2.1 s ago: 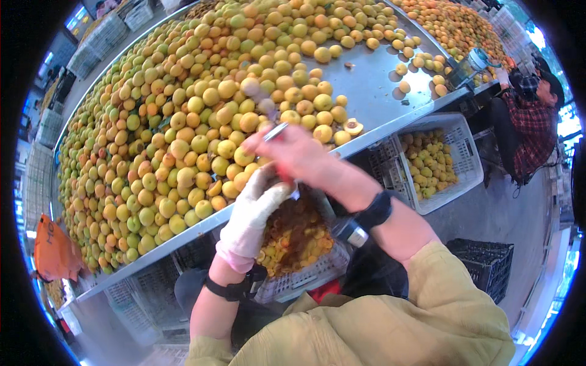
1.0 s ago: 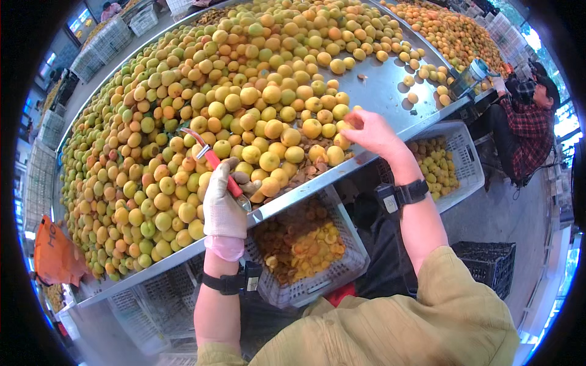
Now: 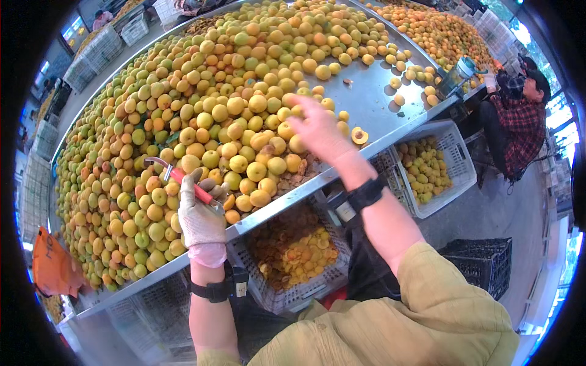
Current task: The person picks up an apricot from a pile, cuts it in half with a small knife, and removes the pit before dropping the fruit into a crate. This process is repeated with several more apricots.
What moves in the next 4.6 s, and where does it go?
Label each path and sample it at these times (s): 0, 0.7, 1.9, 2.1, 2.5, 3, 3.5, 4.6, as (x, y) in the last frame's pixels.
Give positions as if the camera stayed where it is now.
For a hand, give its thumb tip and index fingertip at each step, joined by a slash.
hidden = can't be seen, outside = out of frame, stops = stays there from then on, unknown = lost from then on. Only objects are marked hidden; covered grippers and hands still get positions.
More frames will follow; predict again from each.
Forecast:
red-handled curved knife: (180, 178) (187, 168) (166, 175) (169, 171) (178, 169) (201, 161) (198, 162) (187, 170)
small yellow apricot: hidden (330, 103) (330, 103) (330, 103) (330, 103) (316, 106) (237, 78) hidden
left hand: (187, 175)/(200, 169) (193, 170)/(208, 164) (172, 173)/(188, 165) (175, 173)/(191, 165) (181, 171)/(197, 164) (204, 160)/(222, 155) (198, 162)/(215, 157) (191, 162)/(204, 157)
right hand: (294, 119)/(298, 99) (287, 102)/(295, 101) (251, 131)/(259, 110) (258, 98)/(268, 86) (327, 96)/(342, 85) (310, 108)/(325, 101) (230, 83)/(250, 74) (390, 250)/(391, 223)

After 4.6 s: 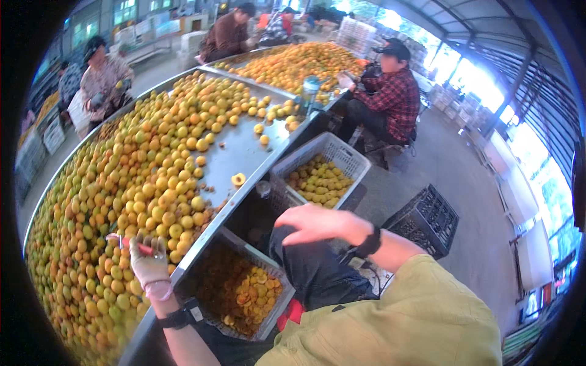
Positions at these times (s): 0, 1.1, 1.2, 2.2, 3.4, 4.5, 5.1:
red-handled curved knife: (131, 244) (136, 237) (139, 232) (151, 211) (170, 197) (166, 204) (169, 210)
left hand: (132, 237)/(140, 232) (135, 232)/(146, 228) (136, 230)/(149, 224) (158, 217)/(165, 212) (132, 233)/(139, 228) (138, 214)/(134, 207) (142, 216)/(132, 210)
right hand: (287, 241)/(280, 224) (177, 201)/(173, 210) (173, 207)/(170, 218) (159, 206)/(153, 212) (171, 206)/(164, 193) (163, 210)/(166, 214) (165, 218)/(177, 217)

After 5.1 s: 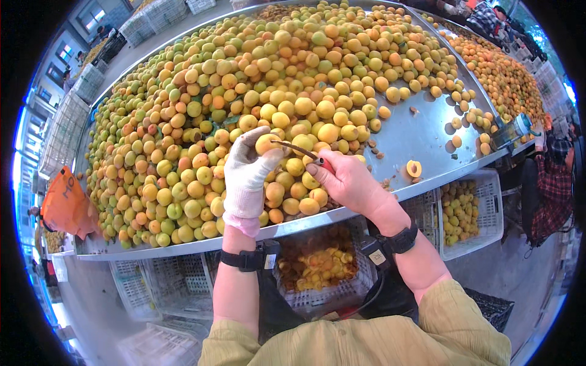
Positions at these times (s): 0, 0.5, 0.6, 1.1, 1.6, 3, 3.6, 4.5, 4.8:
red-handled curved knife: (319, 160) (318, 167) (317, 163) (313, 166) (311, 166) (299, 176) (326, 153) (294, 156) (291, 154)
yellow-orange apricot: (268, 145) (285, 147) (283, 146) (285, 151) (282, 150) (279, 153) (304, 165) (280, 171) (284, 174)
left hand: (276, 151)/(265, 129) (282, 149)/(286, 133) (283, 148)/(285, 132) (285, 151)/(292, 140) (274, 147)/(287, 141) (265, 151)/(284, 149) (303, 159)/(307, 152) (270, 157)/(275, 169) (284, 158)/(279, 173)
right hand: (307, 169)/(322, 173) (306, 174)/(318, 174) (306, 172)/(319, 172) (302, 175)/(311, 176) (301, 176)/(311, 177) (290, 185)/(299, 178) (310, 156)/(321, 161) (286, 157)/(281, 169) (290, 156)/(273, 166)

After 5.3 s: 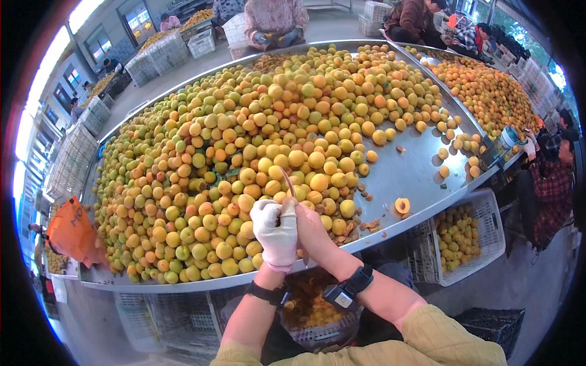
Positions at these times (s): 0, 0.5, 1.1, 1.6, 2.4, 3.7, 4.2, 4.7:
red-handled curved knife: (294, 198) (291, 233) (320, 187) (316, 197) (332, 180) (358, 188) stops
yellow-orange apricot: (287, 218) (287, 215) (287, 212) (283, 221) (300, 208) (294, 205) (285, 209) (283, 209)
left hand: (288, 205)/(284, 214) (311, 229)/(305, 241) (273, 205)/(291, 202) (298, 230)/(278, 195) (295, 201)/(310, 188) (307, 205)/(302, 192) (286, 202)/(289, 188) (273, 202)/(283, 190)
right hand: (290, 202)/(279, 215) (286, 216)/(273, 225) (307, 194)/(302, 189) (293, 204)/(298, 195) (314, 177)/(304, 186) (245, 304)/(254, 302) stops

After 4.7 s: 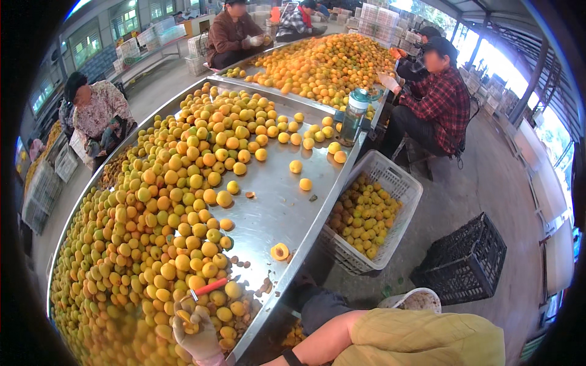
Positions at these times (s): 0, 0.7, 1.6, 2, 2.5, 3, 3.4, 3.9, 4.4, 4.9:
left hand: (176, 321)/(176, 305) (192, 315)/(173, 301) (199, 312)/(189, 309) (191, 314)/(188, 309) (191, 312)/(187, 308) (192, 304)/(190, 298) (194, 301)/(192, 295) stops

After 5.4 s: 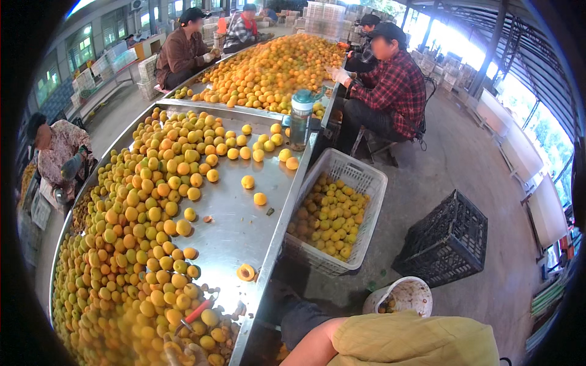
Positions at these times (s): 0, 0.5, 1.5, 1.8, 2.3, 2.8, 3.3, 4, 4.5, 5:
red-handled curved knife: (194, 315) (194, 315) (192, 319) (209, 292) (211, 293) (210, 294) (188, 299) (168, 326) (169, 346) (168, 338)
yellow-orange apricot: (181, 354) (181, 354) (171, 355) (163, 356) (165, 360) (167, 356) (173, 358) hidden hidden hidden
left hand: (175, 335)/(172, 326) (172, 337)/(170, 328) (154, 354)/(157, 339) (140, 360)/(149, 339) (146, 356)/(148, 341) (146, 353)/(154, 342) (149, 353)/(162, 342) (161, 349)/(168, 337) (155, 344)/(163, 330) (155, 350)/(164, 334)
right hand: outside outside (175, 340)/(173, 333) (197, 314)/(193, 306) (205, 311)/(200, 301) (205, 309)/(205, 304) (175, 323)/(179, 312) (157, 336)/(172, 341) outside/(172, 360) (160, 346)/(167, 348)

